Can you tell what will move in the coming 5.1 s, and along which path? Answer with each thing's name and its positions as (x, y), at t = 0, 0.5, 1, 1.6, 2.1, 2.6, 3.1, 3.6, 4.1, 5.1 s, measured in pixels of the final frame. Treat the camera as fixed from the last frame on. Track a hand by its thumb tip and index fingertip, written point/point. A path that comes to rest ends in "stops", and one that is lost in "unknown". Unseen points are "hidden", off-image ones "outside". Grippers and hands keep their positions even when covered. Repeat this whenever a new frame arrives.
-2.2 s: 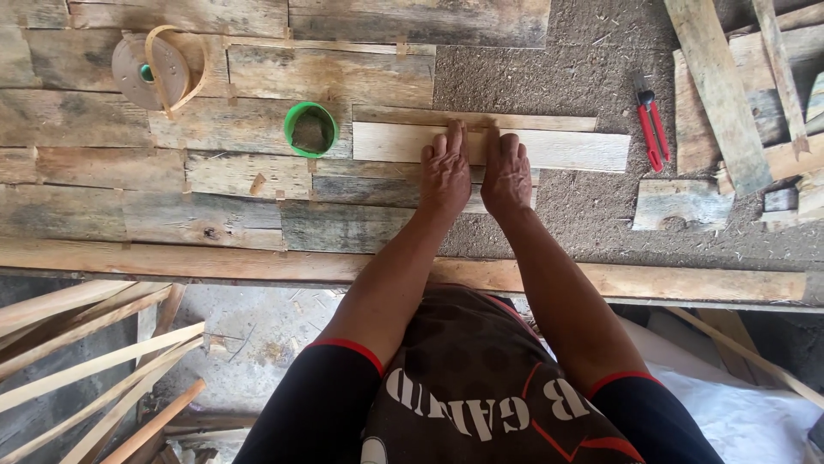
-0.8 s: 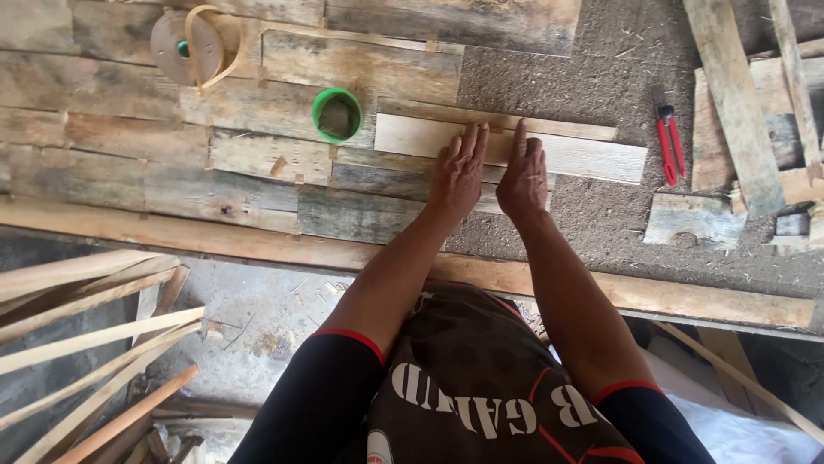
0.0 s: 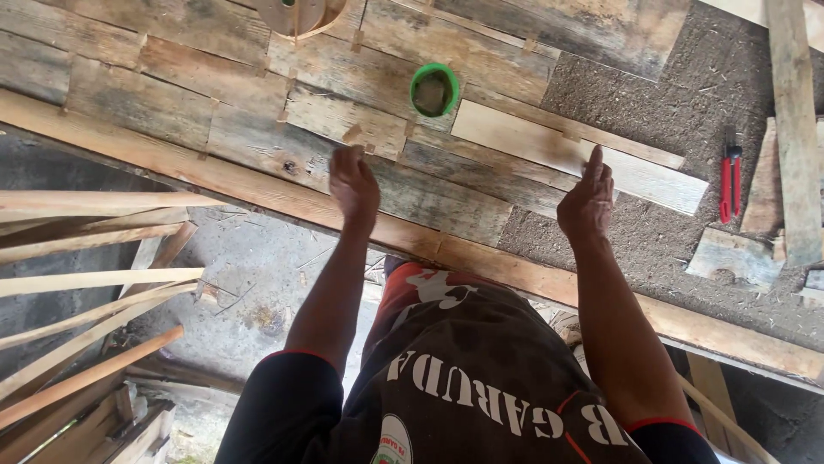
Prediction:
short piece of brown paper tape: (353, 134) (340, 130) (337, 135) (425, 161) (430, 143) (431, 102) (433, 102) (442, 111) (433, 107) (426, 103)
left hand: (362, 159)/(363, 156) (340, 133)/(341, 128) (337, 131)/(341, 128) (419, 163)/(421, 159) (425, 149)/(425, 137) (402, 109)/(386, 93) (428, 98)/(408, 93) (429, 100)/(407, 96) (422, 104)/(409, 84) (420, 100)/(408, 72)
right hand: (589, 189)/(599, 145) (575, 194)/(601, 153) (517, 192)/(518, 167) (434, 168)/(433, 158) (443, 147)/(441, 142) (446, 103)/(449, 91) (436, 106)/(456, 91) (454, 115)/(470, 100) (447, 107)/(468, 94) (452, 147)/(428, 94)

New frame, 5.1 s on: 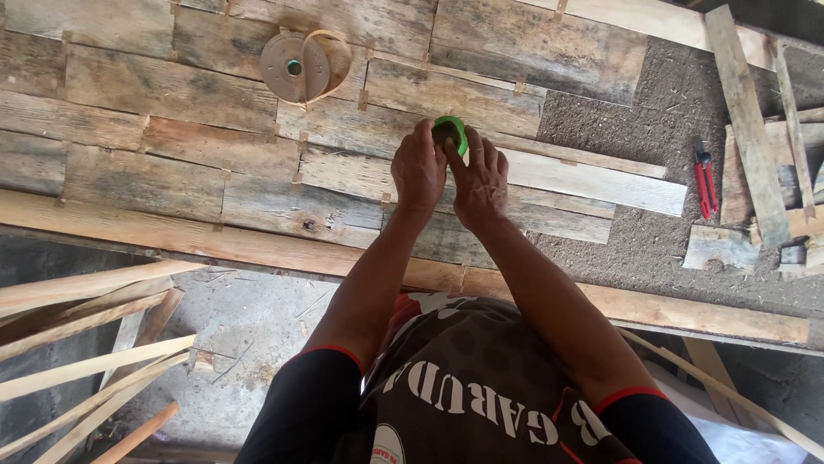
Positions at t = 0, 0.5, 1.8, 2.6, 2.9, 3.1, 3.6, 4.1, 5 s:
short piece of brown paper tape: (443, 144) (435, 144) (470, 177) (461, 174) stops
left hand: (440, 143)/(431, 119) (429, 144)/(411, 124) (468, 215)/(456, 188) (471, 217)/(453, 181) (473, 213)/(456, 177) stops
right hand: (469, 181)/(445, 137) (471, 181)/(450, 131) (475, 172)/(477, 169) (465, 165)/(467, 163) (465, 166)/(466, 163) (463, 166)/(466, 164) (462, 165)/(468, 161) (462, 163)/(477, 157) (459, 169)/(477, 156)

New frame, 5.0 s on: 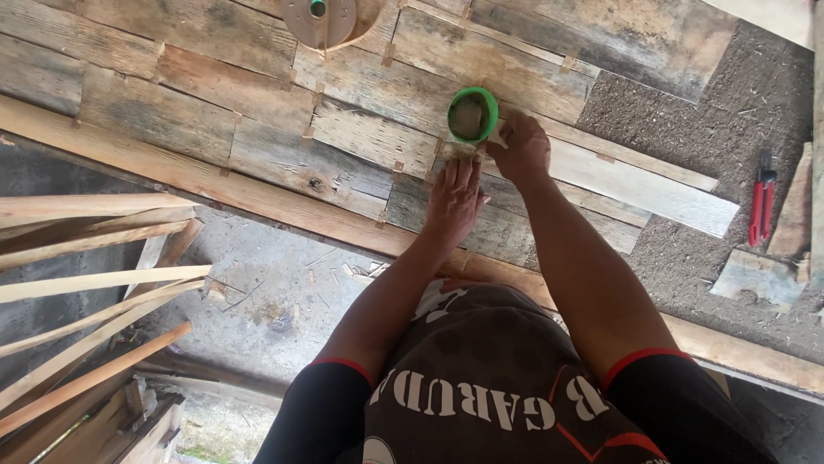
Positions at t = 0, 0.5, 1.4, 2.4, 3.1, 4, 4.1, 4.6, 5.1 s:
left hand: (491, 197)/(475, 153) (489, 198)/(477, 156) (491, 199)/(474, 155) (486, 197)/(473, 152) (473, 196)/(469, 172) (479, 204)/(468, 182) (481, 211)/(470, 178) (448, 276)/(454, 226) (444, 271)/(442, 231)
right hand: (482, 146)/(504, 135) (481, 148)/(504, 129) (481, 144)/(505, 129) (489, 134)/(504, 129) (489, 164)/(504, 135) (529, 284)/(569, 266) (532, 283)/(569, 266) (535, 280)/(570, 264) (532, 288)/(568, 271)

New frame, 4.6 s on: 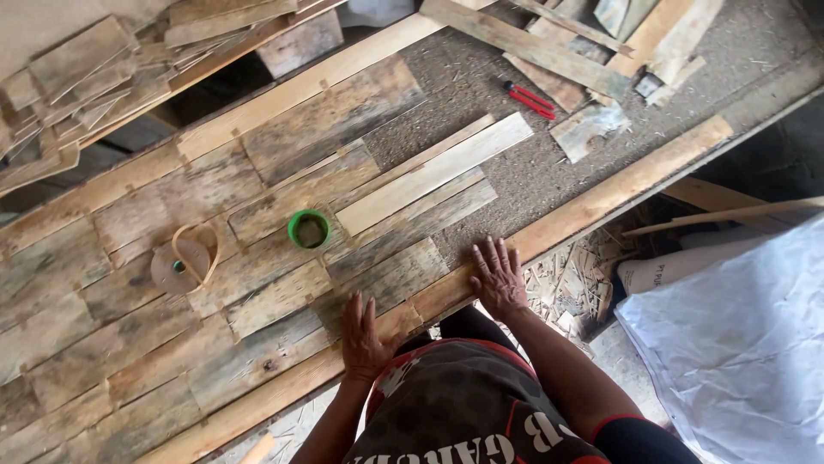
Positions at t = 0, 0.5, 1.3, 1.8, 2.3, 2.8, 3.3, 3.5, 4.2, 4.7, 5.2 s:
red utility knife: (529, 101) (529, 101) (529, 101) (529, 101) (529, 101) (529, 101) (529, 101) (529, 101) (529, 101) (529, 101) (558, 81)
left hand: (404, 331)/(370, 296) (403, 332)/(373, 308) (398, 355)/(358, 351) (397, 348)/(354, 344) (394, 350)/(348, 346) (394, 357)/(347, 333) (379, 321)/(352, 304) (398, 324)/(374, 300) (413, 341)/(361, 321) (423, 330)/(374, 316) (416, 334)/(365, 319)
right hand: (471, 276)/(477, 244) (475, 283)/(480, 249) (503, 289)/(508, 248) (505, 289)/(513, 242) (503, 291)/(513, 246) (513, 294)/(531, 250) (513, 285)/(534, 240) (515, 285)/(537, 230) (548, 187)/(558, 156) (553, 159)/(558, 141) (573, 114)/(566, 88)

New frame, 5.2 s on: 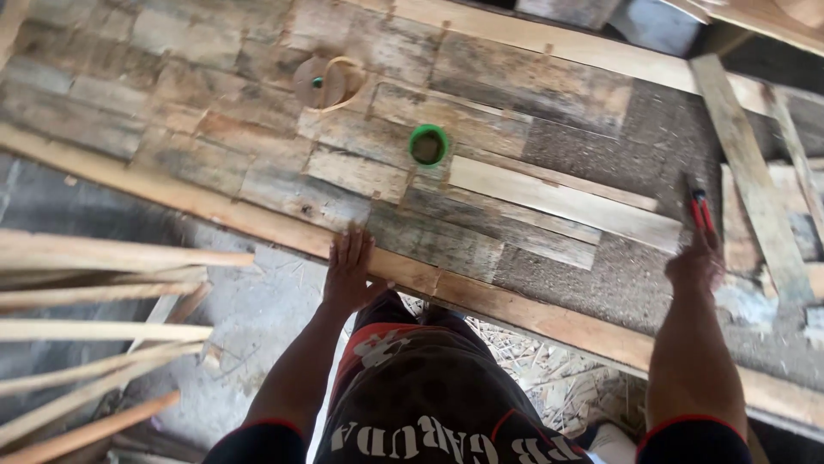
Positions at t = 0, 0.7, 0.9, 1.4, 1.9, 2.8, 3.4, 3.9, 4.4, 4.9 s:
red utility knife: (702, 214) (697, 216) (706, 215) (553, 257) (422, 228) (332, 128) (330, 130) (324, 128) (351, 161) (345, 150)
short piece of brown paper tape: hidden hidden hidden hidden hidden hidden hidden hidden (333, 155) (360, 192)
left hand: (392, 284)/(370, 238) (390, 277)/(366, 232) (392, 273)/(368, 230) (335, 153)/(337, 151) (340, 121)/(340, 117) (343, 149)/(351, 137) (342, 156)/(350, 142) (345, 158)/(353, 144) (352, 159)/(345, 141) (364, 185)/(363, 186)
right hand: (685, 252)/(702, 226) (682, 243)/(721, 260) (678, 245)/(686, 263) (543, 290)/(549, 280) (438, 281)/(439, 261) (381, 160)/(385, 156) (381, 164)/(383, 159) (383, 171)/(381, 162) (390, 196)/(395, 192) (378, 192)/(384, 179)

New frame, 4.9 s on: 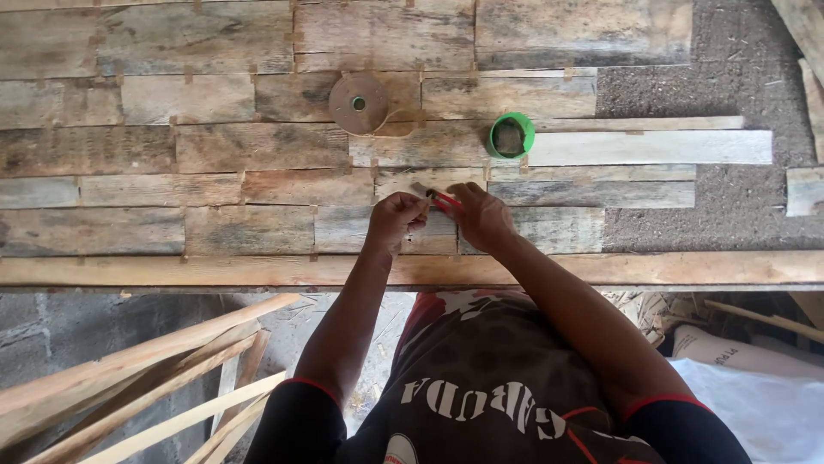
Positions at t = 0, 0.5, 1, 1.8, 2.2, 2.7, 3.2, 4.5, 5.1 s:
red utility knife: (444, 201) (471, 194) stops
short piece of brown paper tape: (420, 213) (456, 198) (491, 163) (497, 142) (502, 140) (513, 151) (513, 140) (498, 135) (500, 131)
left hand: (422, 204)/(420, 205) (446, 192)/(449, 192) (480, 163)/(480, 156) (491, 144)/(469, 136) (499, 136)/(464, 136) (498, 141)/(460, 140) (507, 135)/(495, 121) (496, 132)/(487, 121) (493, 135)/(489, 117)
right hand: (449, 212)/(449, 195) (465, 196)/(464, 193) (499, 162)/(501, 158) (511, 141)/(525, 130) (512, 143)/(529, 131) (534, 149)/(549, 136) (529, 139)/(542, 123) (526, 157)/(516, 127) (521, 170)/(513, 124)

